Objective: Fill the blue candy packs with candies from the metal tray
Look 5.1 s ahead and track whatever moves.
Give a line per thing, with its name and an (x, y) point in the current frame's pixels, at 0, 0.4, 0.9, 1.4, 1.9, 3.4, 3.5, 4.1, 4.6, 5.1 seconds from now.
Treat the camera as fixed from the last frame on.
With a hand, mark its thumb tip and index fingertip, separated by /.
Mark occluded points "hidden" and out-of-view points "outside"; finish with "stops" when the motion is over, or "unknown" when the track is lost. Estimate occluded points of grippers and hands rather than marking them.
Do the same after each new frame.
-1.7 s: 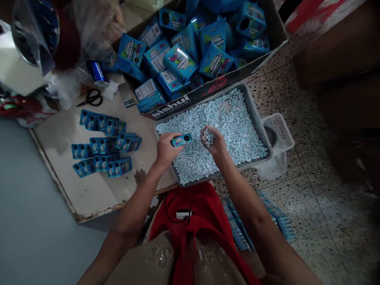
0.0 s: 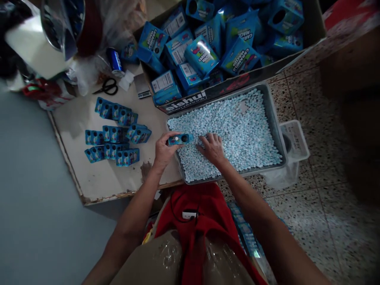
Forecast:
blue candy pack: (180, 140) (175, 143) (191, 142) (184, 135) (139, 111) (140, 115) stops
pair of blue candy packs: hidden hidden hidden hidden hidden (200, 136) (194, 140) (198, 152) (217, 142) (203, 141)
left hand: (183, 144)/(180, 136) (178, 146)/(175, 138) (191, 144)/(193, 136) (186, 140)/(183, 131) (139, 113)/(129, 109) (203, 146)/(193, 131) (206, 149)/(189, 139) (197, 157)/(195, 152) (222, 157)/(216, 132) (209, 150)/(204, 133)
right hand: (197, 146)/(199, 141) (217, 132)/(215, 138) (209, 122)/(208, 138) (221, 139)/(223, 141) (201, 110)/(202, 108) (195, 148)/(208, 133) (194, 151)/(202, 138) (238, 140)/(236, 132) (249, 123)/(225, 121) (249, 121)/(228, 123)

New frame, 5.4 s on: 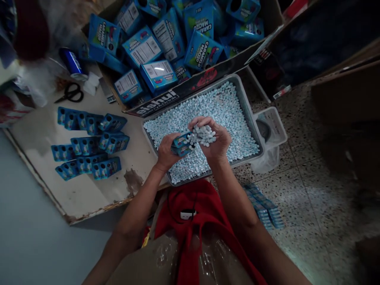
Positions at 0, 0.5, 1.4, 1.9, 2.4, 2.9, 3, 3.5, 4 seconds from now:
pair of blue candy packs: (183, 144) (183, 144) (184, 140) (177, 142) (178, 143) (171, 140) (167, 143) (159, 152) (167, 149)
left hand: (189, 153)/(180, 137) (189, 152)/(180, 135) (188, 155)/(185, 131) (185, 151)/(175, 133) (187, 150)/(175, 132) (181, 149)/(167, 132) (176, 153)/(164, 135) (169, 162)/(159, 145) (180, 156)/(169, 139)
right hand: (214, 125)/(195, 129) (207, 130)/(190, 136) (197, 118)/(196, 119) (212, 119)/(201, 122) (208, 121)/(195, 129) (193, 131)/(181, 139) (193, 125)/(188, 129) (177, 133)/(183, 131) (181, 144)/(170, 149)

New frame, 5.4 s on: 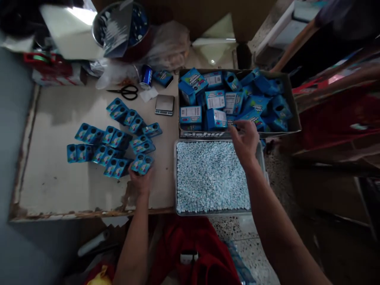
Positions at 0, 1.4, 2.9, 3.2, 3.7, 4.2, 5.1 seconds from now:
pair of blue candy packs: hidden (227, 158) (229, 173) (219, 168) (219, 171) (218, 166) (201, 160)
right hand: (228, 127)/(233, 124) (232, 167)/(232, 168) unknown

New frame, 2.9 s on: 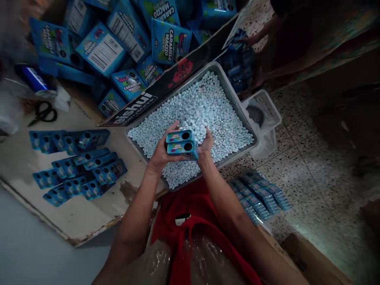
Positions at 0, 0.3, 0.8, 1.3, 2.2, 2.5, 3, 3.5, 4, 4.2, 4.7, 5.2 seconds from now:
pair of blue candy packs: (181, 144) (169, 146) (167, 151) (165, 144) (145, 148) (149, 148) (148, 149) (160, 151) (161, 149) (151, 146) (149, 153) (160, 153)
left hand: (186, 159)/(179, 130) (173, 156)/(167, 135) (175, 155)/(166, 137) (176, 151)/(166, 134) (159, 157)/(144, 140) (161, 154)/(145, 140) (159, 155)/(143, 140) (171, 157)/(159, 139) (173, 157)/(158, 139) (167, 155)/(151, 138) (162, 162)/(147, 143) (168, 159)/(160, 142)

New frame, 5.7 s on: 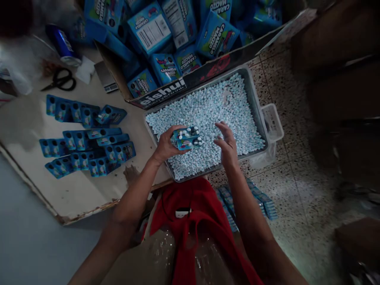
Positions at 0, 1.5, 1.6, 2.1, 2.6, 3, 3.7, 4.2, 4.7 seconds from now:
pair of blue candy packs: (186, 139) (183, 147) (178, 145) (152, 171) (86, 183) stops
pair of blue candy packs: hidden hidden hidden hidden hidden hidden (152, 81) (176, 127) (176, 131)
left hand: (191, 149)/(185, 128) (176, 157)/(179, 138) (172, 157)/(173, 138) (150, 180)/(131, 174) (87, 187)/(69, 182) (139, 35)/outside (89, 58)/(120, 75) (158, 113)/(169, 115) (159, 119)/(171, 126)
right hand: (215, 139)/(213, 126) (180, 153)/(178, 137) (179, 152)/(176, 133) (185, 161)/(187, 139) (193, 102)/(188, 89) (171, 31)/outside (176, 80)/(184, 63) (186, 132)/(184, 112) (169, 142)/(180, 120)

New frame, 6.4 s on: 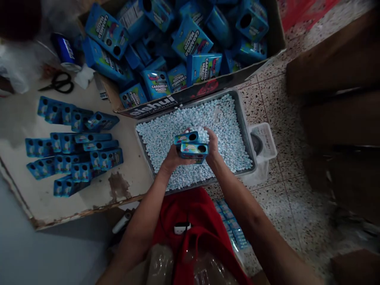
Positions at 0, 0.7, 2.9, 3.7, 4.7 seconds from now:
pair of blue candy packs: (191, 146) (181, 156) (185, 151) (172, 147) (158, 146)
left hand: (194, 161)/(189, 141) (186, 170)/(178, 152) (189, 157)/(187, 140) (176, 155)/(171, 136) (162, 155)/(153, 138)
right hand: (204, 126)/(195, 130) (210, 141)/(197, 142) (205, 140)/(198, 137) (210, 136)/(193, 135) (178, 158)/(187, 145)

